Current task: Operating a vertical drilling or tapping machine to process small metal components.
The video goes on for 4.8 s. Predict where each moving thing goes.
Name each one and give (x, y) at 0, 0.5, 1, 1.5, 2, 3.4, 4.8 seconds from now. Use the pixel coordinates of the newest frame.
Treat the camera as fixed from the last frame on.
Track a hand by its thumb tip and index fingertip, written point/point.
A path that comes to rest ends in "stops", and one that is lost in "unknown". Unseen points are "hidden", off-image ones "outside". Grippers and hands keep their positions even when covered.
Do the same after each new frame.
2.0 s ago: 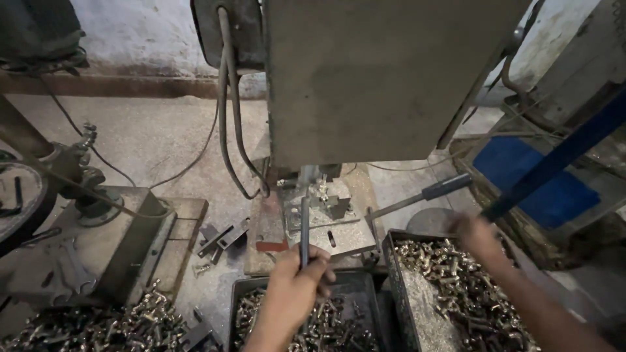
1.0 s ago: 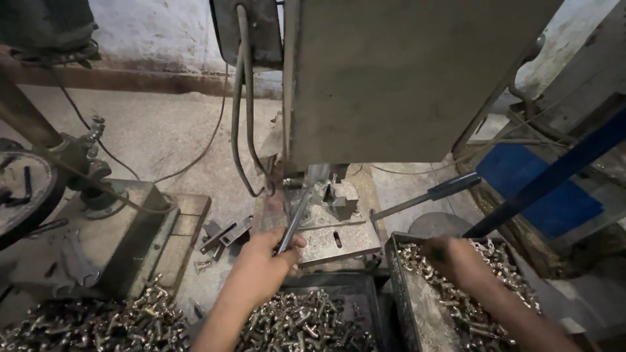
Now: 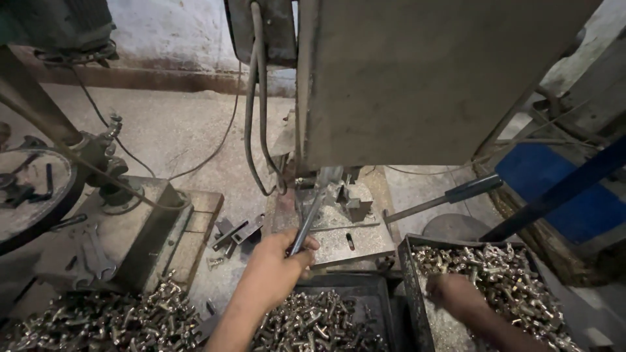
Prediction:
steel clamp lever rod: (307, 224) (311, 226) (313, 226) (331, 241) (333, 238) (314, 224) (313, 224)
feed lever with dark grip: (446, 198) (446, 198) (446, 198) (450, 214) (448, 224) (455, 207) (455, 207)
left hand: (309, 257)/(312, 249) (313, 258)/(318, 251) (315, 258)/(319, 252) (350, 258)/(355, 254) (350, 254)/(356, 250) (314, 259)/(318, 250) (315, 258)/(319, 249)
right hand: (431, 299)/(434, 294) (348, 223)/(351, 211) (354, 213)/(355, 203) (477, 190)/(486, 184) (470, 208)/(468, 213) (433, 312)/(430, 293) (448, 289)/(445, 288)

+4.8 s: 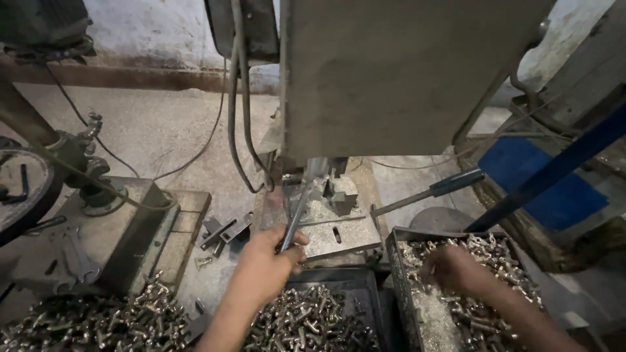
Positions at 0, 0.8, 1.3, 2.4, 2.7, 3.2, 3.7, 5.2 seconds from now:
steel clamp lever rod: (295, 218) (313, 236) (314, 232) (293, 217) (292, 218) (294, 218) (313, 231) (314, 229)
feed lever with dark grip: (430, 193) (430, 193) (433, 210) (431, 189) stops
small metal fitting: hidden (332, 184) (332, 184) (308, 242) (301, 258) hidden hidden hidden
left hand: (298, 252)/(302, 243) (333, 253)/(338, 251) (332, 248)/(337, 247) (292, 253)/(295, 242) (292, 250)/(295, 244) (293, 244)/(290, 238) (338, 261)/(340, 257) (332, 256)/(334, 257)
right hand: (431, 278)/(427, 277) (414, 168)/(428, 150) (454, 197)/(456, 198) (420, 317)/(417, 311) (438, 286)/(419, 277) (328, 209)/(334, 203) (336, 212)/(346, 209) (437, 276)/(433, 268)

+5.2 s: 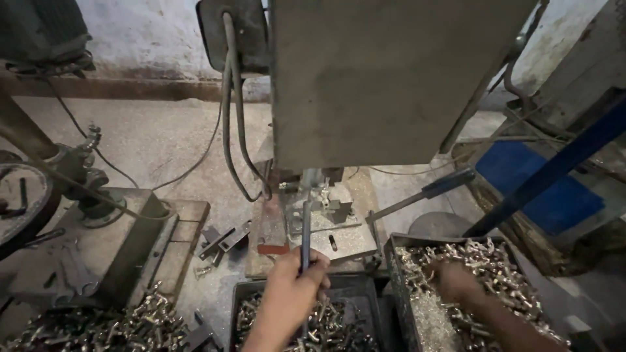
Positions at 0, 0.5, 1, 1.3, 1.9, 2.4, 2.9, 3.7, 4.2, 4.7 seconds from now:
steel clamp lever rod: (305, 239) (281, 228) (284, 226) (288, 230) (306, 241) (306, 241) (303, 235) (286, 227) (291, 228) (307, 242)
feed lever with dark grip: (424, 195) (424, 195) (424, 195) (424, 195) (422, 210) (422, 216) (421, 198) (421, 198) (421, 198) (422, 204)
small metal fitting: (324, 192) (301, 253) hidden hidden hidden hidden hidden hidden hidden hidden
small metal fitting: hidden hidden (367, 226) (320, 195) (324, 191) (324, 191) (324, 191) hidden hidden hidden
small metal fitting: hidden hidden hidden hidden hidden hidden hidden (392, 230) (319, 193) (323, 191)
left hand: (323, 265)/(326, 266) (284, 261)/(286, 253) (282, 256)/(284, 248) (292, 260)/(297, 255) (322, 258)/(326, 254) (324, 257)/(330, 252) (312, 271)/(313, 266) (287, 260)/(289, 248) (298, 260)/(307, 253) (325, 259)/(330, 255)
right hand: (433, 283)/(428, 275) (409, 301)/(410, 300) (375, 235)/(372, 223) (321, 213)/(324, 201) (443, 194)/(453, 197) (445, 201)/(444, 202) (423, 290)/(414, 269) (402, 233)/(403, 226) (321, 211)/(324, 202) (443, 189)/(448, 178)

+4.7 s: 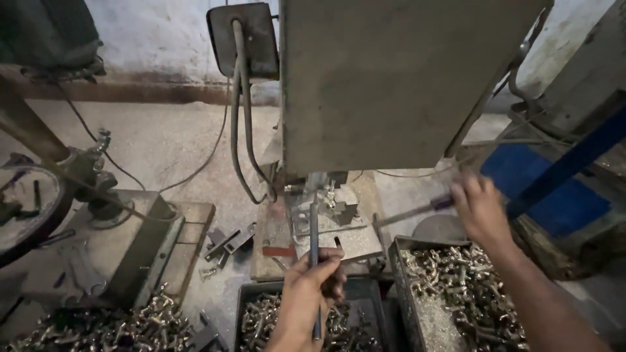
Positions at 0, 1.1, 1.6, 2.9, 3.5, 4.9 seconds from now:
steel clamp lever rod: (314, 244) (309, 238) (294, 232) (314, 245) (316, 242) (294, 231)
feed lever with dark grip: (430, 206) (430, 199) (430, 199) (429, 205) (429, 221) (426, 198)
left hand: (333, 262)/(338, 258) (323, 269)/(326, 263) (293, 260)/(292, 243) (332, 260)/(337, 256) (335, 258)/(339, 255) (294, 260)/(297, 246)
right hand: (451, 191)/(457, 179) (443, 240)/(446, 236) (426, 305)/(429, 298) (446, 186)/(459, 175) (449, 204)/(453, 202) (330, 220)/(333, 208)

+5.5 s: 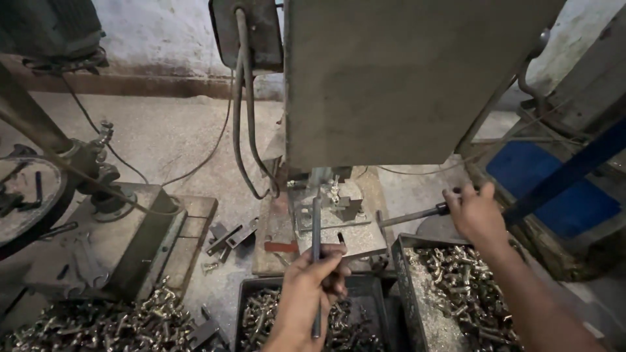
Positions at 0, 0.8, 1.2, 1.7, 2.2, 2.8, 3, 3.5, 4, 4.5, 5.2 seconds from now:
steel clamp lever rod: (316, 241) (315, 241) (294, 227) (291, 224) (292, 225) (318, 241) (316, 239) (313, 240) (294, 228) (291, 227) (312, 235)
feed lever with dark grip: (435, 210) (436, 212) (433, 198) (433, 198) (433, 198) (437, 210) (434, 213) (433, 212) (433, 198) stops
small metal fitting: hidden hidden hidden hidden (306, 199) (329, 196) (329, 196) (329, 196) (329, 196) hidden hidden
left hand: (335, 256)/(341, 252) (334, 258)/(339, 255) (294, 258)/(294, 244) (290, 251)/(293, 235) (290, 257)/(297, 241) (335, 257)/(340, 252) (332, 255)/(335, 254) (332, 256)/(337, 250) (296, 263)/(303, 247) (296, 260)/(301, 247) (331, 267)/(340, 267)
right hand: (449, 194)/(463, 186) (476, 187)/(471, 188) (448, 333)/(435, 320) (433, 282)/(429, 277) (333, 220)/(327, 209) (461, 190)/(469, 182) (457, 196)/(465, 192) (475, 184)/(474, 188) (424, 296)/(416, 265) (430, 293)/(428, 288) (341, 211)/(339, 206)

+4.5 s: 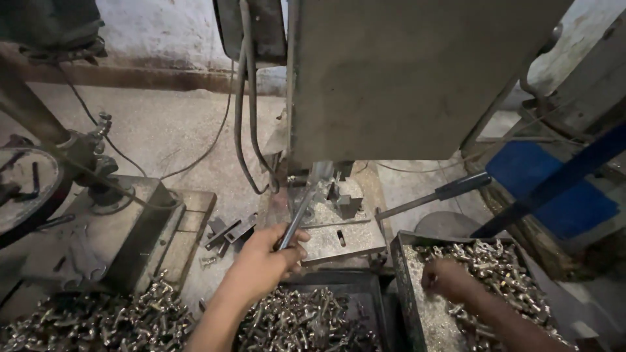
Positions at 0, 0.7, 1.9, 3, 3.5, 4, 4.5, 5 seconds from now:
steel clamp lever rod: (295, 222) (316, 230) (318, 238) (301, 228) (303, 224) (305, 224) (324, 239) (320, 236)
feed lever with dark grip: (436, 196) (436, 196) (439, 211) (443, 198) (443, 198) (443, 198) (443, 198) (436, 211)
small metal fitting: hidden hidden hidden hidden (374, 220) (338, 191) stops
left hand: (301, 254)/(306, 242) (335, 262)/(344, 263) (337, 255)/(344, 252) (301, 252)/(292, 231) (303, 251)/(295, 231) (314, 253)/(320, 252) (342, 259)/(348, 258) (339, 254)/(345, 250)
right hand: (430, 291)/(427, 286) (347, 207)/(346, 201) (483, 186)/(479, 187) (431, 314)/(436, 311) (391, 241)/(377, 235) (348, 208)/(346, 200) (356, 202)/(358, 199) (465, 193)/(473, 194)

